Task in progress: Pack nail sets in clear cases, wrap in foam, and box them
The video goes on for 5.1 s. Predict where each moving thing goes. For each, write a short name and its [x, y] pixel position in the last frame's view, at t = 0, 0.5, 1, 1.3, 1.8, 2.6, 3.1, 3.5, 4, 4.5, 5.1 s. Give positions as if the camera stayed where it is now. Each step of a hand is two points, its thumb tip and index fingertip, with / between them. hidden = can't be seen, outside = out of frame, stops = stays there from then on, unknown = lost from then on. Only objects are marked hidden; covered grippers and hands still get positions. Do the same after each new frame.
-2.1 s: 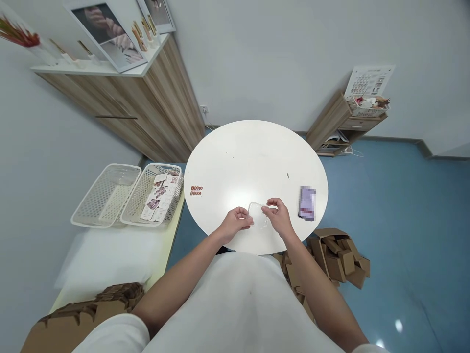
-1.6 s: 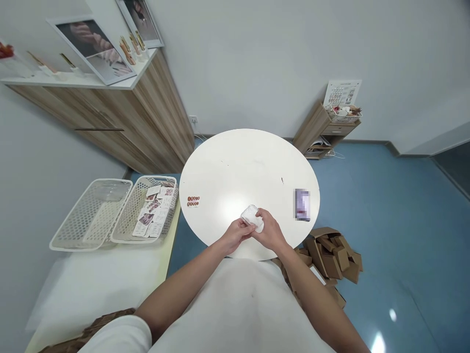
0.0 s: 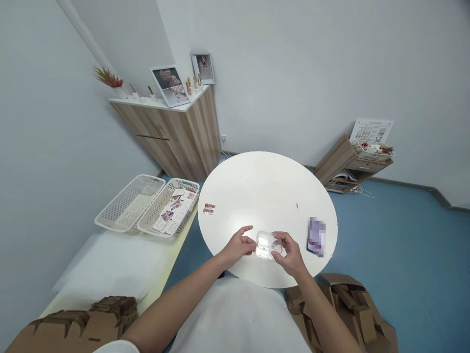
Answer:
clear plastic hinged case: [267, 245] [268, 243] [265, 239] [263, 240] [260, 251] [261, 243] [263, 225] stops
left hand: [258, 248]/[256, 230] [255, 255]/[256, 248] [253, 250]/[253, 245] [252, 249]/[252, 244] [251, 258]/[252, 253] [252, 257]/[252, 249] [256, 241]/[256, 229] [257, 242]/[255, 228] [251, 246]/[247, 231] [208, 217]/[207, 204] [209, 215]/[209, 204]
right hand: [273, 253]/[275, 239] [277, 235]/[275, 243] [282, 239]/[269, 239] [269, 255]/[274, 243] [260, 264]/[268, 254] [269, 255]/[269, 249] [270, 237]/[270, 231] [269, 238]/[270, 231] [269, 238]/[274, 231] [224, 218]/[228, 212] [213, 214]/[215, 206]

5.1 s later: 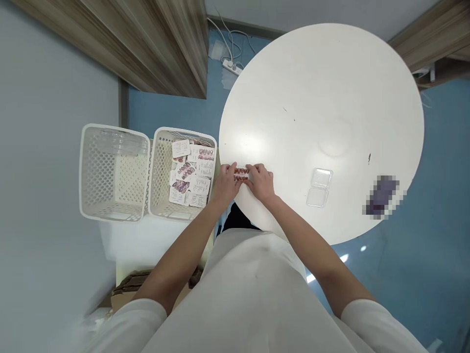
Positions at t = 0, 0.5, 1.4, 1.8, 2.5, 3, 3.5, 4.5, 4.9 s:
clear plastic hinged case: [319, 188] [319, 188] [319, 188] [319, 188] [319, 188] [318, 197] [321, 244] [330, 295] [332, 292]
card of red press-on nails: [241, 175] [241, 176] [307, 203] [317, 198] [317, 197] [316, 207] [317, 257] [332, 307] [336, 303]
left hand: [241, 181]/[237, 164] [241, 182]/[237, 166] [296, 209]/[302, 192] [305, 205]/[312, 188] [305, 203]/[313, 187] [309, 208]/[303, 191] [315, 250]/[307, 233] [328, 296]/[326, 278] [326, 288]/[326, 273]
right hand: [246, 180]/[246, 166] [246, 181]/[246, 173] [309, 211]/[315, 193] [319, 206]/[323, 190] [319, 205]/[324, 188] [318, 217]/[326, 198] [314, 265]/[336, 244] [354, 305]/[350, 284] [365, 315]/[351, 286]

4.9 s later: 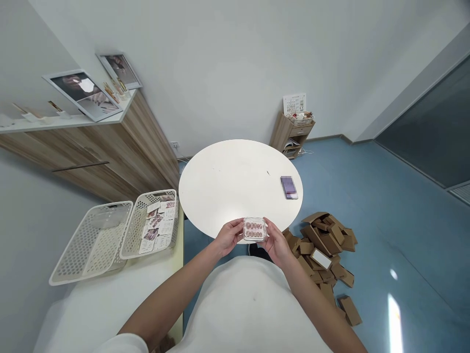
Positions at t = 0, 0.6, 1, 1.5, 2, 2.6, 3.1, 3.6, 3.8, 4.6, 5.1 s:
clear plastic hinged case: [254, 228] [257, 223] [268, 209] [270, 206] [261, 204] [218, 208] [196, 206] [192, 203] stops
card of red press-on nails: [254, 229] [257, 223] [268, 210] [270, 207] [261, 205] [218, 208] [197, 206] [192, 203] stops
left hand: [245, 224]/[247, 220] [249, 218]/[249, 215] [264, 210]/[260, 207] [271, 210]/[269, 213] [258, 210]/[251, 208] [216, 212]/[211, 209] [196, 210]/[191, 208] [193, 209]/[189, 206] [194, 209]/[188, 205] [210, 252]/[206, 249] [188, 312]/[182, 305]
right hand: [270, 224]/[263, 218] [270, 220]/[263, 218] [277, 209]/[272, 206] [278, 206]/[273, 204] [268, 203]/[265, 200] [223, 212]/[226, 203] [200, 211]/[204, 203] unknown

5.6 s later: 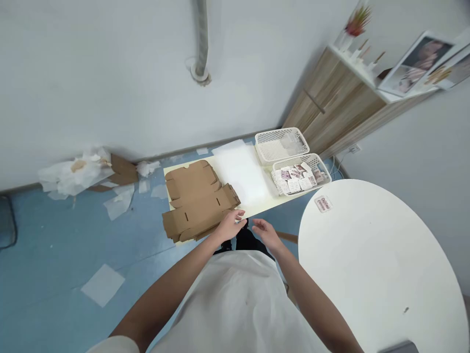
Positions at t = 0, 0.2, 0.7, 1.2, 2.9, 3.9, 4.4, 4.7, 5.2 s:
white foam sheet: [241, 174] [241, 174] [237, 168] [234, 168] [325, 263] [347, 280] stops
left hand: [246, 223]/[246, 216] [247, 210]/[247, 205] [252, 187]/[248, 185] [251, 188]/[247, 185] [307, 245]/[312, 232] [323, 270]/[333, 263] [327, 279]/[336, 269] [325, 266]/[332, 253] [322, 207]/[316, 198]
right hand: [252, 229]/[252, 224] [254, 210]/[253, 205] [253, 187]/[255, 182] [251, 182]/[253, 178] [348, 294]/[351, 284] [348, 307]/[363, 303] [342, 298]/[355, 294] [344, 287]/[357, 283] [325, 221]/[331, 218]

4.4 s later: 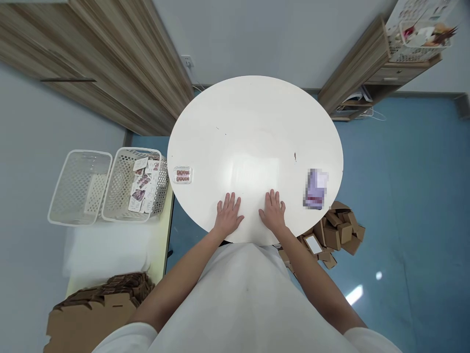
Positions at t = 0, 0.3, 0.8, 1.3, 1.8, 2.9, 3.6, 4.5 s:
clear plastic hinged case: [183, 176] [183, 176] [183, 176] [188, 180] [244, 202] [252, 222] [252, 222] [249, 228]
card of red press-on nails: [183, 176] [183, 176] [183, 176] [188, 180] [244, 202] [252, 222] [251, 224] hidden
left hand: [242, 216]/[241, 199] [230, 214]/[226, 197] [175, 185]/[172, 177] [180, 189]/[183, 182] [234, 213]/[236, 204] [243, 237]/[246, 223] [243, 239]/[249, 223] [241, 235]/[246, 230]
right hand: [262, 210]/[266, 194] [252, 206]/[257, 190] [187, 194]/[195, 178] [188, 197]/[193, 180] [250, 225]/[249, 206] [261, 240]/[263, 224] [254, 230]/[262, 221] [257, 238]/[248, 227]

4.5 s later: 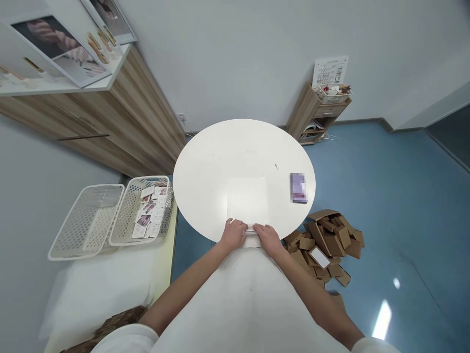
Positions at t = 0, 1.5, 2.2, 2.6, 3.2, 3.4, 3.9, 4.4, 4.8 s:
left hand: [244, 235]/[248, 231] [242, 218]/[243, 215] [246, 231]/[249, 223] [241, 218]/[242, 222] [240, 216]/[244, 215] [239, 217]/[247, 217] [246, 234]/[249, 221] [245, 236]/[245, 228] [240, 226]/[242, 222]
right hand: [259, 236]/[250, 228] [262, 220]/[255, 218] [254, 230]/[253, 224] [261, 221]/[258, 221] [262, 220]/[257, 221] [261, 221]/[254, 223] [254, 236]/[252, 225] [255, 235]/[251, 228] [253, 222]/[249, 218]

